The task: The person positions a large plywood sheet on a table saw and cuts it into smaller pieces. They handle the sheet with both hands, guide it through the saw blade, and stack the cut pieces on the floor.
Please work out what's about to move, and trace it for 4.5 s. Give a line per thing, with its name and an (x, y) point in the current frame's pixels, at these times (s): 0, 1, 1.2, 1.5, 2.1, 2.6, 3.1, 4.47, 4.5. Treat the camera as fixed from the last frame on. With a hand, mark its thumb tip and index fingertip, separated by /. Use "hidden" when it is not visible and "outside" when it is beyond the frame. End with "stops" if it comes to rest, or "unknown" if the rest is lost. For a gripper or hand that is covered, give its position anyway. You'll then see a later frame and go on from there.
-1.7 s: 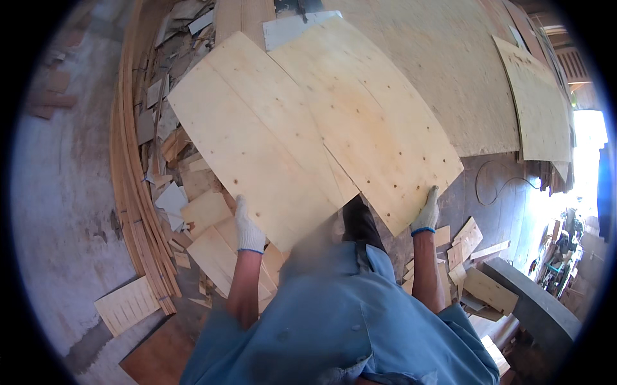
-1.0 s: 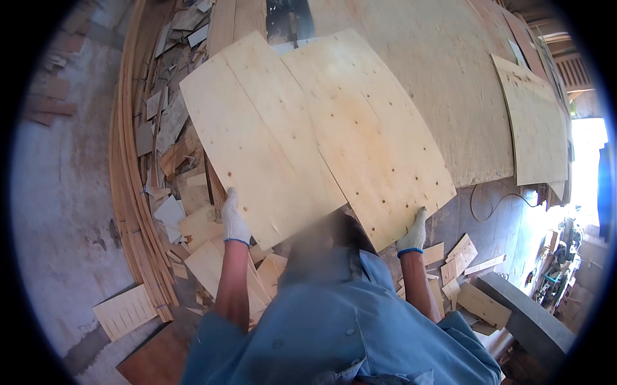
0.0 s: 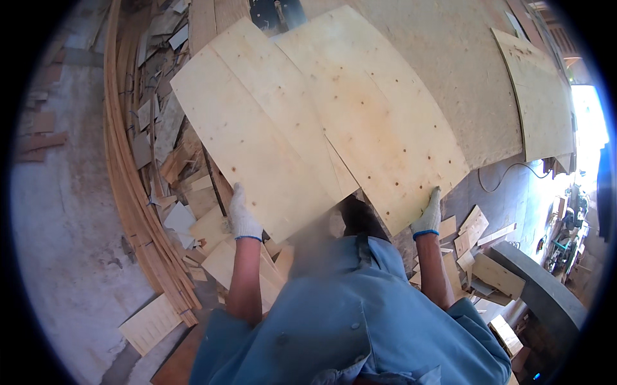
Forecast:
pale plywood panel with a long seam: (260, 130) (258, 123) (256, 126) (253, 112) (253, 101) (250, 90) (249, 85) stops
plywood panel with many dark knots: (376, 116) (375, 109) (374, 116) (371, 101) (369, 92) (367, 81) stops
left hand: (237, 184)/(250, 177) (232, 175)/(245, 169) (231, 181)/(244, 174) (227, 161)/(239, 155) (239, 179)/(249, 172) (245, 170)/(252, 164) (245, 163)/(249, 158) stops
right hand: (437, 190)/(421, 185) (433, 184)/(420, 177) (429, 198)/(418, 191) (430, 175)/(415, 168) (427, 164)/(412, 157) (425, 145)/(411, 140) (425, 134)/(408, 132) (423, 141)/(407, 138) (423, 141)/(407, 137)

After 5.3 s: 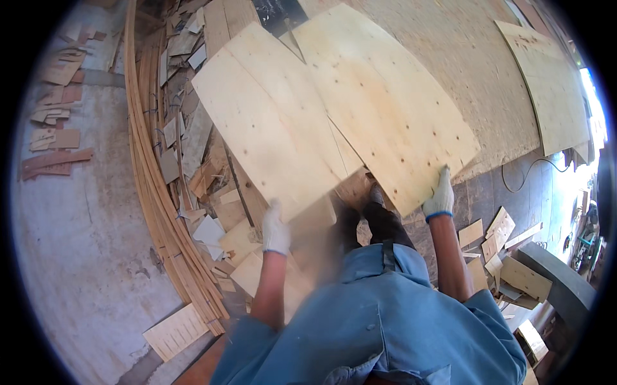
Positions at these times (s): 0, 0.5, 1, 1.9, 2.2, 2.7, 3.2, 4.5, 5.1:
pale plywood panel with a long seam: (273, 120) (278, 153) (266, 178) (289, 184) (292, 181) (295, 184) (290, 154) (265, 103) (265, 99)
plywood panel with many dark knots: (388, 104) (396, 137) (379, 146) (405, 159) (409, 169) (412, 178) (406, 137) (378, 82) (376, 83)
left hand: (275, 202)/(281, 196) (292, 251)/(296, 244) (290, 269)/(296, 264) (312, 277)/(315, 279) (306, 272)/(308, 270) (300, 273)/(305, 270) (290, 236)/(299, 235) (265, 174)/(276, 174) (265, 171)/(274, 170)
right hand: (447, 168)/(431, 164) (452, 213)/(437, 206) (444, 217)/(433, 213) (450, 242)/(444, 238) (437, 255)/(437, 248) (444, 261)/(434, 255) (441, 220)/(442, 209) (427, 157)/(428, 148) (423, 152)/(427, 144)

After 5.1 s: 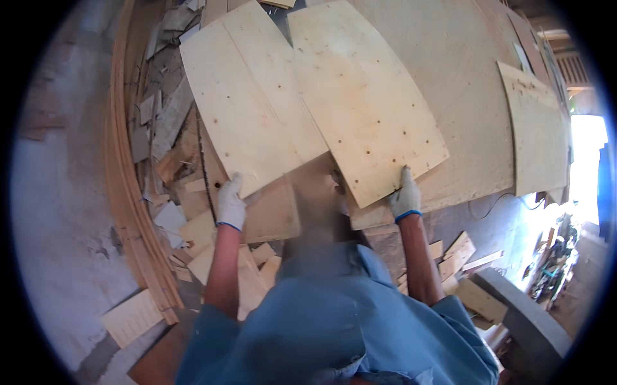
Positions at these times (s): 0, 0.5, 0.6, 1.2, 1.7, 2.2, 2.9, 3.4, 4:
pale plywood panel with a long seam: (250, 99) (247, 96) (246, 95) (249, 99) (249, 76) (248, 78) (248, 63) (251, 60) (248, 55)
plywood panel with many dark knots: (364, 101) (364, 97) (363, 95) (363, 98) (364, 76) (358, 75) (358, 58) (360, 57) (356, 52)
left hand: (237, 174)/(246, 173) (242, 181)/(241, 175) (239, 179)/(239, 173) (243, 183)/(245, 181) (234, 149)/(242, 148) (235, 150)/(243, 148) (235, 126)/(244, 126) (237, 123)/(242, 121) (235, 117)/(241, 116)
right hand: (398, 177)/(403, 170) (399, 174)/(402, 167) (399, 174)/(405, 162) (405, 174)/(404, 167) (400, 144)/(398, 140) (396, 153)/(400, 141) (397, 125)/(397, 118) (392, 121)/(397, 114) (399, 106)/(395, 108)

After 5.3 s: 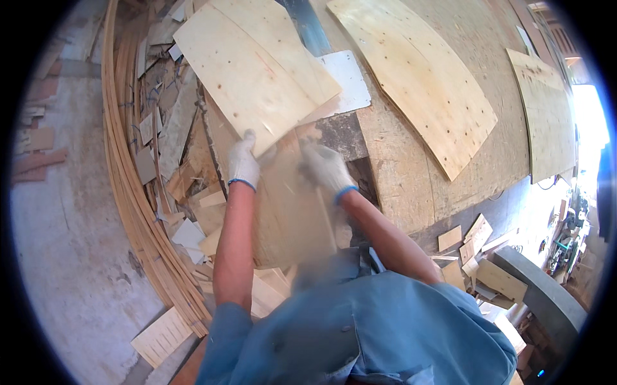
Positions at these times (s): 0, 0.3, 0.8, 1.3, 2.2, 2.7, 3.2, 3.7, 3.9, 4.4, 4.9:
pale plywood panel with a long seam: (255, 69) (256, 68) (255, 71) (255, 65) (253, 66) (253, 57) (253, 55) (252, 55) (252, 60) (252, 57) (252, 62)
left hand: (251, 130)/(264, 133) (249, 131)/(261, 135) (251, 141)/(264, 151) (250, 128)/(265, 134) (250, 130)/(264, 136) (246, 121)/(256, 123) (245, 113)/(258, 116) (242, 113)/(255, 116) (244, 118)/(255, 121) (243, 115)/(255, 118) (246, 123)/(259, 127)
right hand: (308, 149)/(305, 157) (281, 121)/(277, 140) (282, 137)/(277, 152) (278, 124)/(273, 139) (279, 126)/(273, 145) (273, 112)/(269, 130) (270, 108)/(267, 124) (269, 105)/(267, 126) (271, 110)/(271, 130) (269, 110)/(267, 128) (275, 118)/(270, 135)

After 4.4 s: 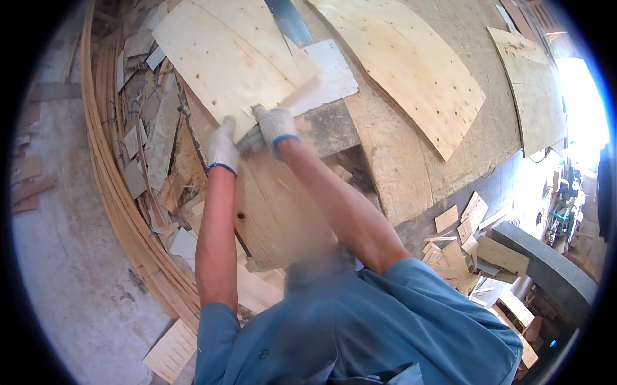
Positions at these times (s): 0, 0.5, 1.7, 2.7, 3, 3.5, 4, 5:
pale plywood panel with a long seam: (233, 54) (234, 60) (230, 49) (228, 49) (228, 46) (227, 39) (221, 29) (329, 192)
left hand: (229, 114)/(241, 116) (233, 123)/(246, 125) (228, 108)/(238, 109) (226, 100)/(237, 103) (225, 97)/(236, 99) (222, 89)/(234, 89) (219, 77)/(226, 76) (238, 237)/(231, 234)
right hand: (255, 106)/(255, 126) (262, 114)/(259, 132) (256, 96)/(252, 117) (256, 91)/(250, 110) (252, 86)/(248, 106) (246, 78)/(247, 98) (243, 68)/(240, 82) (466, 180)/(459, 187)

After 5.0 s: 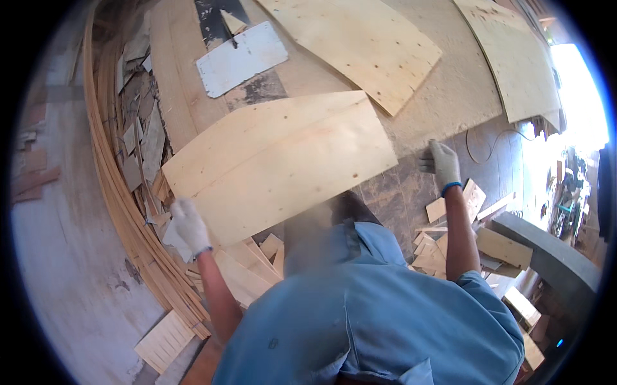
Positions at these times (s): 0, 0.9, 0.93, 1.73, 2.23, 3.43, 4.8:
pale plywood panel with a long seam: (278, 162) (292, 185) (296, 187) (357, 34) (353, 33) (486, 164) hidden
plywood panel with many dark knots: (360, 40) (360, 40) (360, 40) (360, 40) (343, 39) (480, 159) hidden
left hand: (188, 201)/(187, 201) (209, 256)/(212, 247) (215, 261)/(217, 251) (343, 140)/(336, 138) (339, 101)/(328, 101) (469, 186)/(468, 183) (458, 158)/(453, 160)
right hand: (429, 141)/(423, 151) (363, 185)/(355, 185) (364, 187)/(358, 185) (388, 7)/(391, 7) (402, 40)/(406, 43) (458, 224)/(458, 223) (494, 196)/(494, 199)

